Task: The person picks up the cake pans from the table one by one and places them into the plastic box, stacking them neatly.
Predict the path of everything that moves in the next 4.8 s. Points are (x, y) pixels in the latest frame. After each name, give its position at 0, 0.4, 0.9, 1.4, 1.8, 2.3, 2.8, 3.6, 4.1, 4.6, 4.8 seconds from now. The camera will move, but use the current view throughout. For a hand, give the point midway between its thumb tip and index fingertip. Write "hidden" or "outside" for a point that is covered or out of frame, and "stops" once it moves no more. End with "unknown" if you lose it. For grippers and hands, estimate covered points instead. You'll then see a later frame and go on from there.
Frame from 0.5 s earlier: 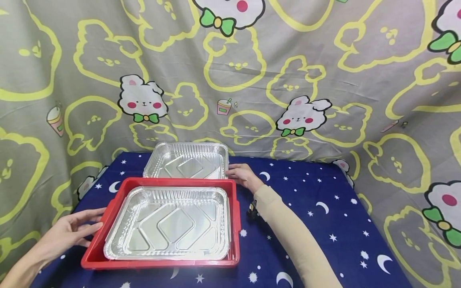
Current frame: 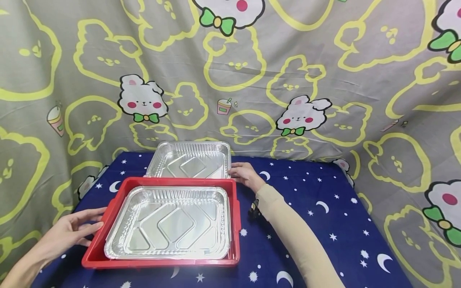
silver foil cake pan: (190, 164) (194, 162) (197, 161) (201, 158) (204, 155) (206, 151) (206, 146) (204, 147) (209, 151) (216, 161) (218, 164)
right hand: (228, 170) (232, 168) (236, 167) (240, 166) (242, 164) (245, 158) (246, 156) (250, 158) (257, 163) (268, 173) (271, 176)

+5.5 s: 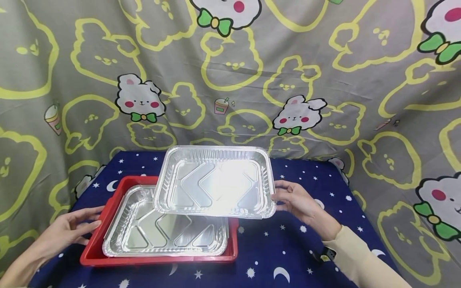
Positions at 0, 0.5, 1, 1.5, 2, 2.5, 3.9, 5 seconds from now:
silver foil cake pan: (215, 182) (212, 195) (207, 206) (202, 213) (194, 215) (184, 215) (172, 216) (170, 218)
right hand: (271, 192) (268, 203) (265, 212) (258, 217) (249, 218) (241, 218) (225, 219) (225, 221)

